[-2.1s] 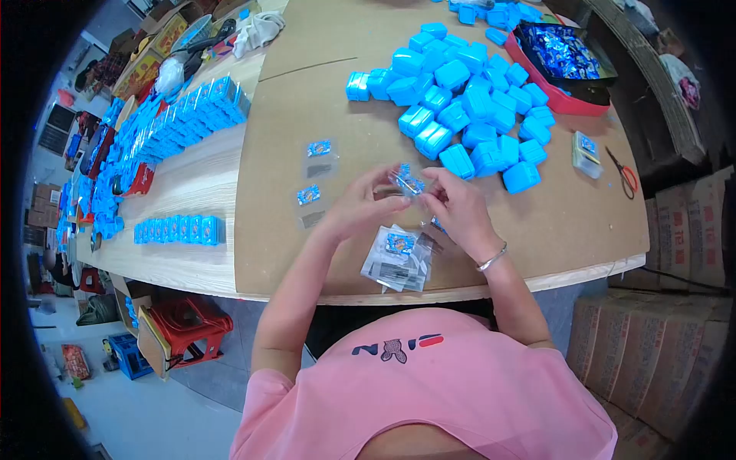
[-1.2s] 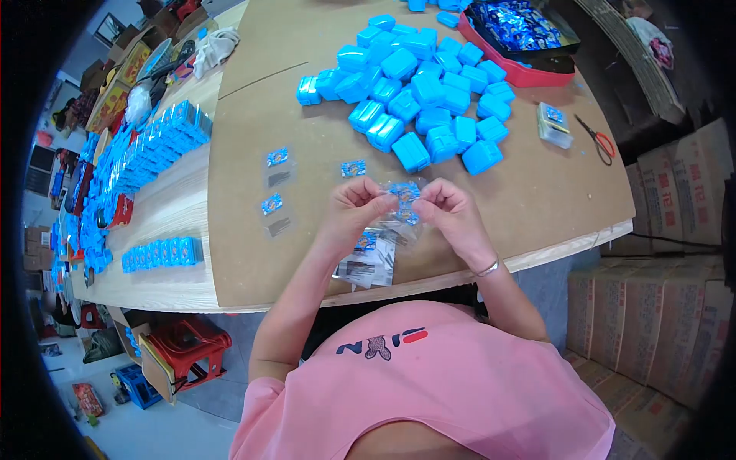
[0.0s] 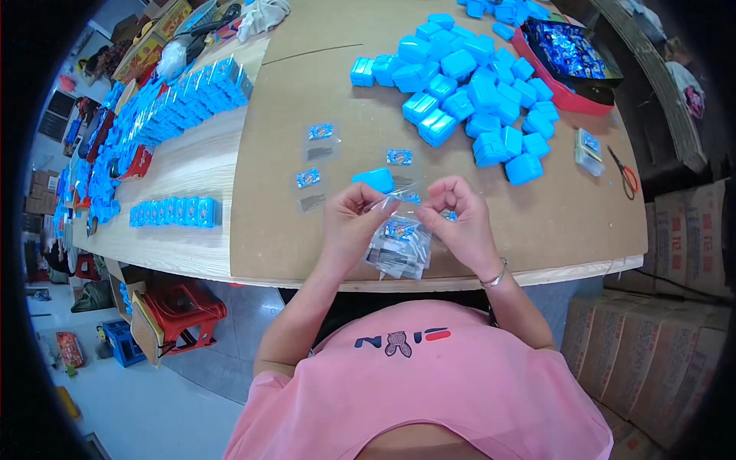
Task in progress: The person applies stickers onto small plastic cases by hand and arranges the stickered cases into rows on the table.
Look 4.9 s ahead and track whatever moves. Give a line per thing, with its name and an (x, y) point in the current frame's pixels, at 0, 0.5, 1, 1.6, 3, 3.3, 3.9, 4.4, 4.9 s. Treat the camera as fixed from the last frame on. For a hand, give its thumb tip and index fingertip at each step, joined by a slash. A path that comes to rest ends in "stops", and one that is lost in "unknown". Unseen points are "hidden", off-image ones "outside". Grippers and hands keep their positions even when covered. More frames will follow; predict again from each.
blue plastic case: (373, 182) (374, 187) (364, 182) (363, 188) (365, 203) (374, 198) (375, 192) (351, 200) (253, 231)
clear sleeve with printed sticker label: (405, 201) (417, 182) (403, 196) (418, 185) (396, 197) (390, 196) (378, 192) (353, 200) (253, 231)
left hand: (394, 202)/(386, 203) (365, 196)/(359, 184) (356, 188)/(350, 169) (352, 193)/(348, 171) (366, 219)/(360, 178) (379, 209)/(365, 167) (371, 208)/(365, 182) (342, 220)/(336, 194) (248, 235)/(227, 224)
right hand: (419, 216)/(424, 194) (419, 196)/(421, 193) (410, 213)/(409, 203) (416, 204)/(410, 194) (400, 214)/(406, 179) (371, 215)/(398, 151) (374, 217)/(400, 147) (374, 222)/(378, 162) (413, 168)/(417, 168)

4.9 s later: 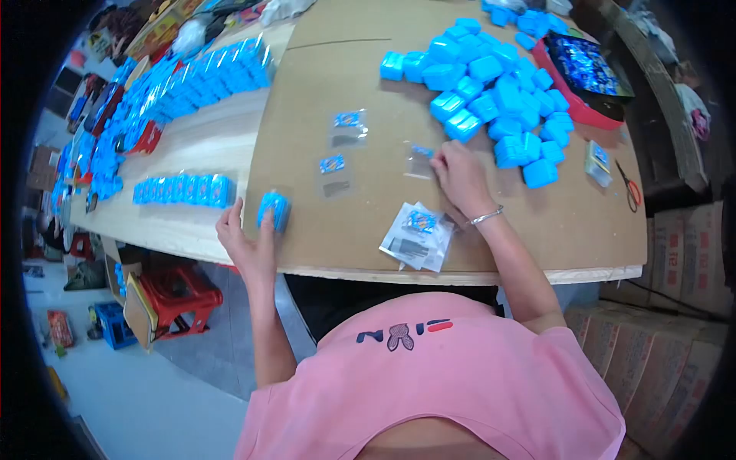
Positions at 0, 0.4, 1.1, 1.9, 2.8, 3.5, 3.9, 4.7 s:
blue plastic case: (463, 127) (463, 127) (460, 131) (425, 150) (419, 159) (413, 176) (412, 181) (406, 178)
clear sleeve with printed sticker label: (421, 156) (425, 174) (499, 162) (456, 184) (452, 163) (455, 170) (448, 170) (416, 172)
left hand: (268, 216)/(246, 204) (417, 193)/(417, 181) (456, 140)/(449, 128) (436, 186)/(439, 180) (413, 167)/(407, 151) (405, 187)/(401, 163) (403, 196)/(397, 168) (410, 204)/(407, 169)
right hand: (439, 163)/(442, 163) (445, 193)/(447, 193) (514, 183)/(513, 181) (470, 183)/(469, 179) (456, 175)/(454, 168) (452, 171)/(447, 164) (438, 178)/(437, 170) (412, 201)/(430, 135)

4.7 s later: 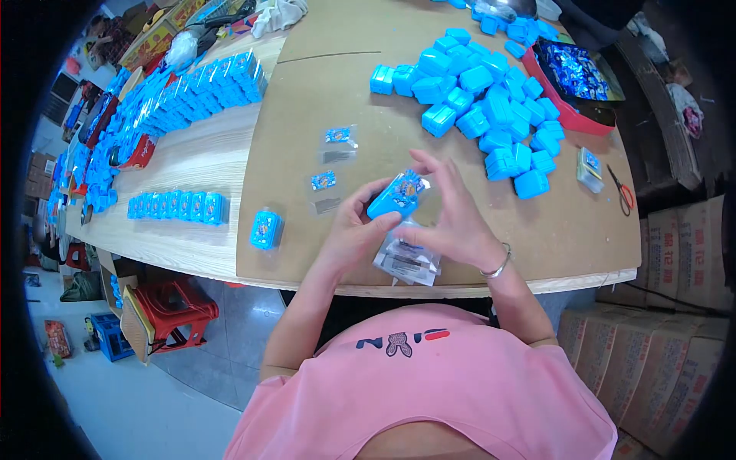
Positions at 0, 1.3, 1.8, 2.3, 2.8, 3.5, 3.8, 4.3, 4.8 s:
blue plastic case: (266, 229) (266, 229) (263, 229) (259, 242) (257, 237) (254, 228) (135, 204) (124, 217) (116, 219)
blue plastic case: (397, 197) (358, 225) (280, 234) (261, 230) (256, 227) (249, 223) (137, 199) (123, 209) (129, 203)
clear sleeve with printed sticker label: (266, 229) (266, 229) (262, 229) (259, 242) (258, 236) (257, 228) hidden hidden hidden
clear sleeve with printed sticker label: (406, 190) (358, 225) (279, 234) (258, 231) (251, 229) (241, 226) (136, 200) (123, 209) hidden
left hand: (401, 222)/(397, 186) (354, 241)/(338, 210) (262, 238)/(255, 227) (165, 248)/(150, 233) (153, 229)/(145, 210) (160, 227)/(152, 209) (159, 231)/(141, 214) (153, 239)/(131, 238) (161, 236)/(144, 235)
right hand: (402, 219)/(420, 153) (362, 245)/(349, 181) (282, 251)/(262, 205) (267, 251)/(244, 225) unknown

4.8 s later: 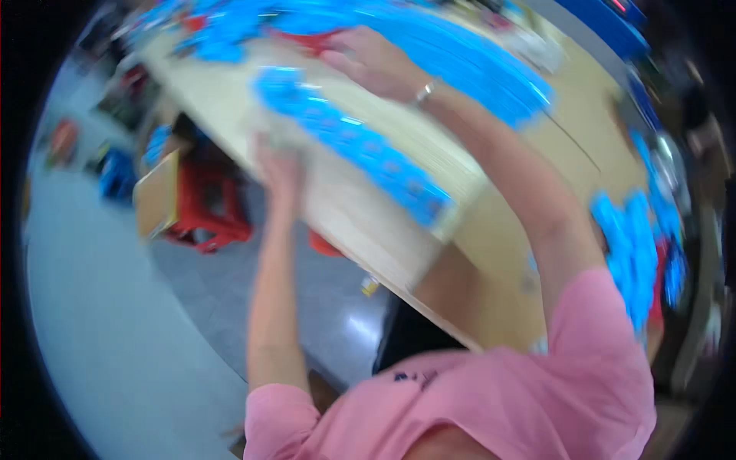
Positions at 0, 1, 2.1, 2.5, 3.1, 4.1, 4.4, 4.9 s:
blue plastic case: (612, 270) (612, 270) (612, 270) (612, 270) (582, 296) (586, 320) (589, 329) (594, 332)
clear sleeve with printed sticker label: hidden (591, 271) (596, 322) (599, 331) (600, 323) (611, 336) (611, 339) (604, 335)
left hand: (296, 153)/(271, 133) (590, 287)/(596, 282) (599, 330)/(599, 323) (594, 330)/(596, 321) (596, 315)/(597, 295) (593, 335)/(599, 314) (593, 344)/(602, 321) (601, 342)/(604, 318)
right hand: (330, 60)/(333, 47) (600, 287)/(599, 286) (605, 336)/(607, 332) (608, 347)/(610, 340) (602, 337)/(604, 330) (614, 343)/(612, 338) (611, 348)/(614, 340) (588, 346)/(634, 327)

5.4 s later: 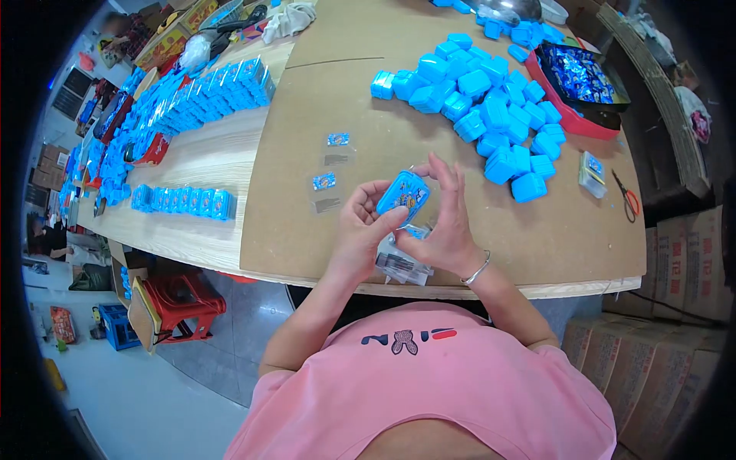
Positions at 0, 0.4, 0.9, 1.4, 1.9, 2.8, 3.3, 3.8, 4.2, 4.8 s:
blue plastic case: (403, 198) (385, 199) (276, 210) (265, 215) stops
blue plastic case: (500, 166) (500, 166) (500, 166) (500, 166) (500, 166) (500, 166) (407, 178) (404, 183) (410, 188) (419, 197)
clear sleeve with printed sticker label: (405, 198) (386, 200) (276, 210) (265, 215) stops
clear sleeve with printed sticker label: (324, 187) (324, 187) (324, 187) (325, 196) (508, 204) (425, 183) (460, 178) (450, 180) (457, 183) (446, 188)
left hand: (403, 213)/(390, 183) (386, 222)/(373, 192) (275, 223)/(270, 211) (308, 202)/(300, 192) (482, 205)/(486, 198) (408, 198)/(409, 196) (402, 175)/(398, 159) (409, 183)/(400, 167) (415, 190)/(408, 169) (417, 206)/(413, 168)
right hand: (402, 223)/(428, 155) (391, 228)/(403, 164) (352, 188)/(352, 169) (342, 199)/(347, 195) (513, 213)/(515, 208) (433, 188)/(446, 189) (461, 187)/(461, 182) (452, 190)/(449, 183) (453, 197)/(452, 187) (444, 201)/(450, 176)

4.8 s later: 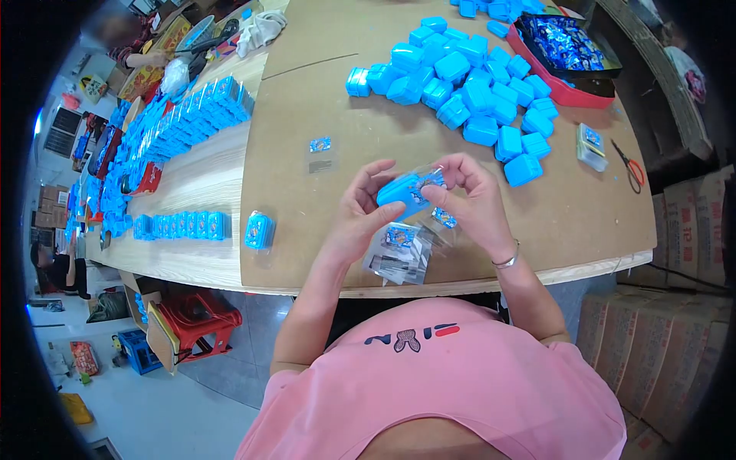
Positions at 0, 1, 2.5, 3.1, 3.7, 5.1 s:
blue plastic case: (404, 195) (395, 200) (309, 215) stops
blue plastic case: (522, 170) (522, 170) (522, 170) (439, 173) (373, 185) (382, 207)
clear sleeve with printed sticker label: (428, 185) (394, 202) (308, 215) stops
clear sleeve with printed sticker label: (320, 151) (320, 151) (439, 168) (516, 195) (416, 191) (415, 198)
left hand: (399, 207)/(392, 168) (398, 214)/(389, 183) (434, 189)/(439, 182) (440, 187)/(443, 160) (377, 202)/(382, 199) (385, 215)/(376, 186)
right hand: (426, 200)/(431, 172) (396, 224)/(407, 160) (462, 185)/(465, 180) (534, 207)/(533, 204) (427, 194)/(432, 190) (416, 200)/(412, 193)

